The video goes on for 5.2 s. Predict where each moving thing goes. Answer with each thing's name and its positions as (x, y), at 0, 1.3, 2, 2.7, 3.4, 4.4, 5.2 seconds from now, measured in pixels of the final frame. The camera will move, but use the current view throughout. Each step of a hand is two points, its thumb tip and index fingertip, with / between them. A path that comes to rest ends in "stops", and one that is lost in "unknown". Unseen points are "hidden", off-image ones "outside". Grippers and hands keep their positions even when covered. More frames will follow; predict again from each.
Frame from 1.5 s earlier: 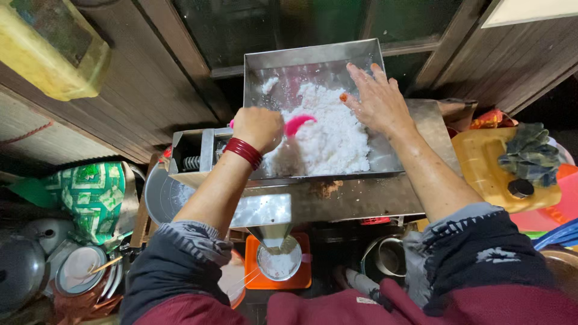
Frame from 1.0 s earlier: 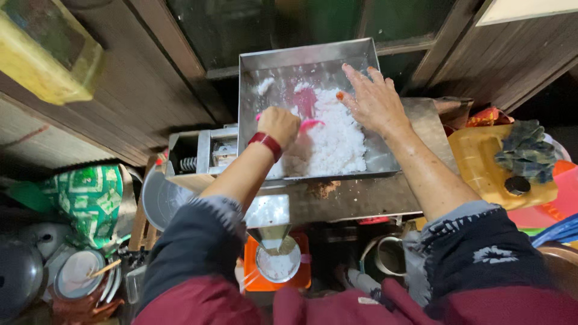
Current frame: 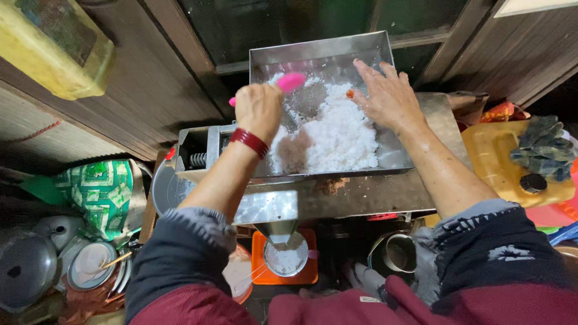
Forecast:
pink plastic spoon: (278, 87) (319, 86) (319, 128) (321, 125) (338, 113) (329, 111) (303, 92)
left hand: (270, 96)/(268, 98) (280, 145)/(264, 115) (266, 139)/(247, 108) (265, 144)/(250, 113) (267, 145)/(251, 113) (270, 147)/(255, 113) (268, 150)/(253, 112)
right hand: (349, 94)/(359, 59) (329, 103)/(322, 89) (330, 130)/(334, 128) (330, 132)/(335, 128) (348, 118)/(356, 119) (334, 111)/(338, 113) (317, 94)/(313, 96)

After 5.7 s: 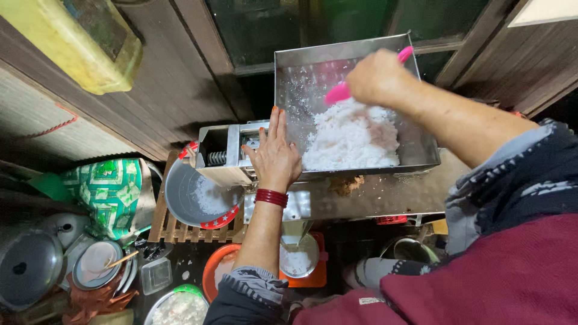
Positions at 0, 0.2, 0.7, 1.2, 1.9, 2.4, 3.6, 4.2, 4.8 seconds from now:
pink plastic spoon: (350, 88) (365, 92) (345, 84) (361, 96) (357, 128) (336, 107) (360, 102) (356, 111) (342, 122)
right hand: (364, 89)/(371, 91) (367, 106)/(369, 107) (358, 91)/(363, 91) (378, 101)/(383, 102) (364, 132)/(371, 134) (347, 108)/(352, 110) (376, 104)/(376, 104) (363, 115)/(373, 114) (356, 120)/(358, 121)

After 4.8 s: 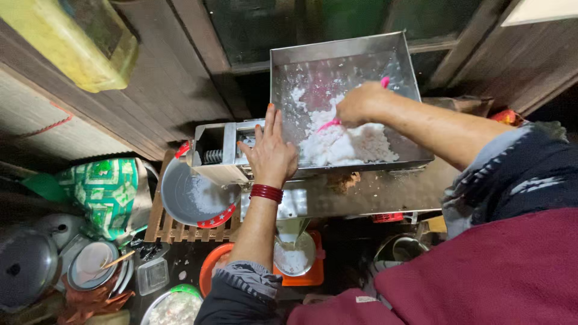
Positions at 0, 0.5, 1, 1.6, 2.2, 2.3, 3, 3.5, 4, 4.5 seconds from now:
pink plastic spoon: (339, 120) (354, 114) (327, 107) (355, 136) (336, 103) (332, 87) (356, 119) (343, 114) (341, 108) (340, 104)
left hand: (289, 148)/(276, 110) (290, 149)/(278, 111) (289, 149)/(277, 111) (291, 149)/(277, 108) (291, 151)/(276, 109) (291, 149)/(275, 108) (289, 143)/(276, 115) (365, 276)/(378, 241) outside/(387, 295) (374, 310)/(400, 278)
right hand: (352, 118)/(354, 120) (361, 127)/(363, 127) (334, 113)/(324, 115) (361, 138)/(365, 136) (351, 104)/(334, 90) (343, 92)/(344, 91) (370, 122)/(377, 121) (353, 111)/(358, 114) (349, 114)/(349, 115) (352, 108)/(353, 109)

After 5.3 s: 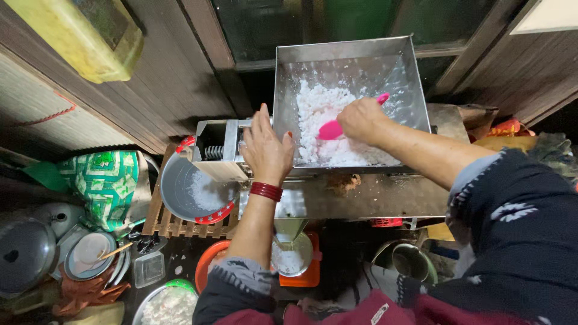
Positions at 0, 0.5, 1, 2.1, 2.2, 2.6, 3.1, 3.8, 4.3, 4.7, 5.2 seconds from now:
pink plastic spoon: (341, 125) (323, 76) (363, 111) (341, 124) (353, 128) (335, 113) (367, 130) (370, 130) (370, 131) (369, 131) (362, 130)
left hand: (286, 135)/(261, 102) (275, 139)/(272, 115) (276, 139)/(272, 111) (276, 138)/(271, 113) (275, 137)/(271, 112) (275, 137)/(271, 113) (275, 138)/(272, 112) (274, 133)/(271, 110) (278, 130)/(276, 128) (275, 132)/(271, 110) (271, 134)/(268, 109)
right hand: (350, 122)/(359, 124) (335, 84)/(336, 84) (374, 115)/(376, 116) (351, 130)/(349, 128) (354, 132)/(362, 133) (344, 124)/(331, 106) (368, 136)/(377, 138) (378, 142)/(378, 141) unknown

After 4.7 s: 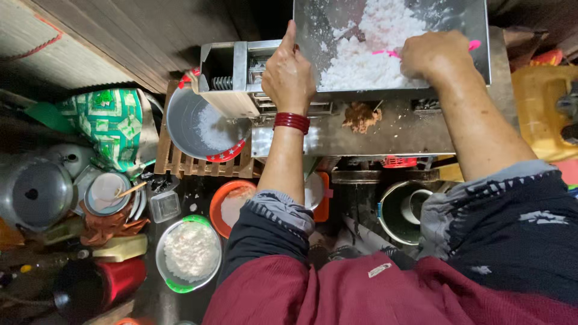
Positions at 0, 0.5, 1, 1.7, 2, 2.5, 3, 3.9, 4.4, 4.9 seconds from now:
pink plastic spoon: (403, 51) (395, 50) (410, 43) (403, 32) (362, 47) (361, 48) (365, 44) (400, 49) (398, 47) (365, 52)
left hand: (295, 49)/(291, 20) (291, 51)/(288, 18) (296, 56)/(293, 13) (298, 55)/(293, 12) (297, 61)/(293, 17) (297, 60)/(292, 16) (298, 61)/(293, 15) (297, 58)/(294, 13) (311, 63)/(313, 17) (311, 63)/(310, 22)
right hand: (415, 64)/(414, 60) (403, 61)/(404, 62) (411, 46)/(398, 39) (413, 36)/(418, 36) (369, 49)/(379, 50) (363, 46)/(373, 49) (375, 44)/(381, 46) (408, 51)/(410, 55) (406, 51)/(405, 56) (374, 52)/(381, 56)

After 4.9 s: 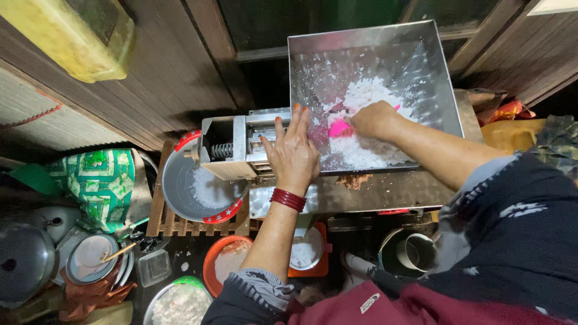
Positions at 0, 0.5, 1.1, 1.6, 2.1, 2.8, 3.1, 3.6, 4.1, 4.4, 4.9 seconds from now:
pink plastic spoon: (352, 124) (384, 77) (396, 86) (350, 110) (374, 97) (445, 125) (416, 127) (394, 102) (376, 134) (377, 92) (377, 124)
right hand: (361, 124)/(367, 126) (395, 93)/(389, 89) (399, 98)/(408, 100) (360, 118)/(361, 112) (380, 113)/(391, 112) (465, 135)/(463, 138) (425, 129)/(432, 131) (403, 107)/(405, 103) (384, 134)/(390, 136) (386, 93)/(387, 99) (382, 130)/(384, 128)

